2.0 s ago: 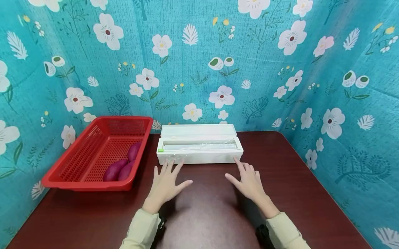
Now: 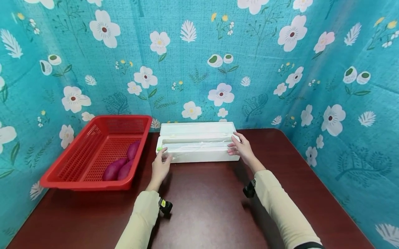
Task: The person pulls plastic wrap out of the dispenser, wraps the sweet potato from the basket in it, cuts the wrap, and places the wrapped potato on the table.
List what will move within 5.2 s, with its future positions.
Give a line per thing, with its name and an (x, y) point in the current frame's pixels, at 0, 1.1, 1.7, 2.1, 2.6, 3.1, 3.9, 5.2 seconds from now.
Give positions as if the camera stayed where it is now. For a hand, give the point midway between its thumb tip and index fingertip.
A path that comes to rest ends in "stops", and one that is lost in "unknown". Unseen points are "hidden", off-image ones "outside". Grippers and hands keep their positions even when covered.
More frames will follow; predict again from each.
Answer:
clear plastic wrap sheet: (199, 149) (199, 149) (199, 146) (198, 144) (198, 141) (199, 137) (200, 133) (200, 126)
left hand: (172, 151) (169, 150) (169, 147) (166, 142) (167, 134) (167, 128) (166, 117) (165, 102)
right hand: (236, 134) (235, 143) (235, 141) (235, 138) (237, 132) (238, 128) (240, 117) (246, 105)

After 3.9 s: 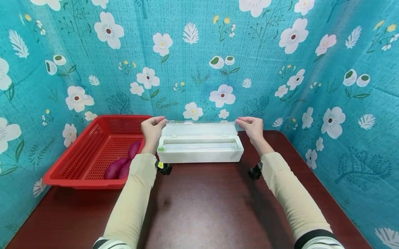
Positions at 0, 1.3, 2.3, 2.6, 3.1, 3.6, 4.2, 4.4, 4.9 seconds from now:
clear plastic wrap sheet: (201, 133) (201, 126) (203, 121) (203, 124) (205, 133) (203, 148) (203, 171) (203, 177) (201, 184)
left hand: (167, 117) (167, 102) (165, 93) (165, 99) (165, 114) (165, 139) (163, 182) (163, 191) (165, 209)
right hand: (241, 119) (247, 106) (253, 97) (257, 101) (266, 116) (266, 150) (257, 179) (254, 189) (248, 203)

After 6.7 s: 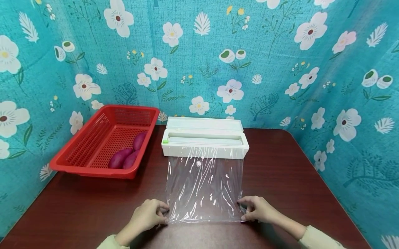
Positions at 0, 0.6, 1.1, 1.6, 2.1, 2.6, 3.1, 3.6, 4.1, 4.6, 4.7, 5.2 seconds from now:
left hand: (172, 216) (171, 217) (165, 204) (161, 182) (140, 156) (120, 147) (122, 151) (121, 152) (120, 151) (120, 154) stops

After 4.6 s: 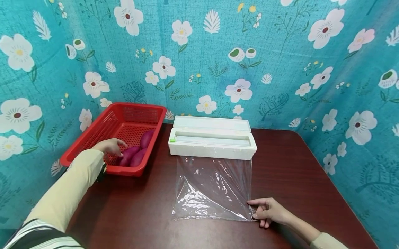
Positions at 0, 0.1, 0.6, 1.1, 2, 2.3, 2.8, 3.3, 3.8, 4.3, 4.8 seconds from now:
purple sweet potato: (128, 156) (128, 156) (128, 156) (128, 156) (128, 156) (125, 156) (124, 149) (129, 137) (142, 127) (171, 133) (193, 151)
left hand: (128, 152) (128, 153) (127, 154) (128, 154) (128, 156) (126, 153) (124, 144) (127, 132) (140, 122) (168, 128) (193, 145)

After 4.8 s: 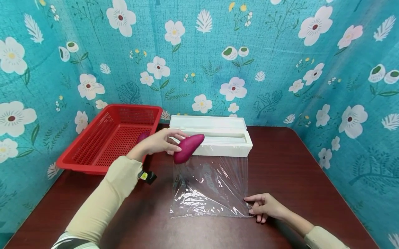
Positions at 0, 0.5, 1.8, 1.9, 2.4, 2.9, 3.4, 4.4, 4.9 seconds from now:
purple sweet potato: (188, 149) (203, 168) (210, 191) (210, 191) (207, 186) stops
left hand: (188, 144) (203, 164) (214, 186) (214, 185) (200, 179) (173, 204) (175, 205) stops

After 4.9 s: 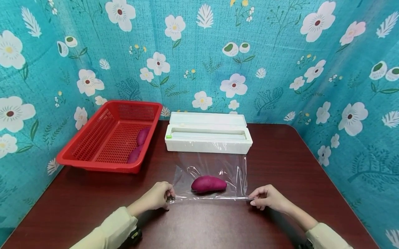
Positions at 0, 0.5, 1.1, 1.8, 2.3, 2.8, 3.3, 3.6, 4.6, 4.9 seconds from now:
purple sweet potato: (209, 184) (209, 184) (209, 184) (209, 184) (209, 184) (209, 184) (209, 184) (207, 179) (209, 171) (208, 170)
clear plastic wrap sheet: (210, 174) (210, 173) (210, 171) (209, 171) (209, 170) (209, 170) (208, 170) (208, 169) (209, 163) (209, 162)
left hand: (174, 204) (178, 199) (178, 189) (177, 179) (178, 174) (179, 173) (183, 178) (187, 182) (194, 180) (193, 179)
right hand: (254, 202) (255, 197) (252, 190) (252, 183) (248, 179) (246, 179) (241, 181) (238, 185) (232, 177) (228, 172)

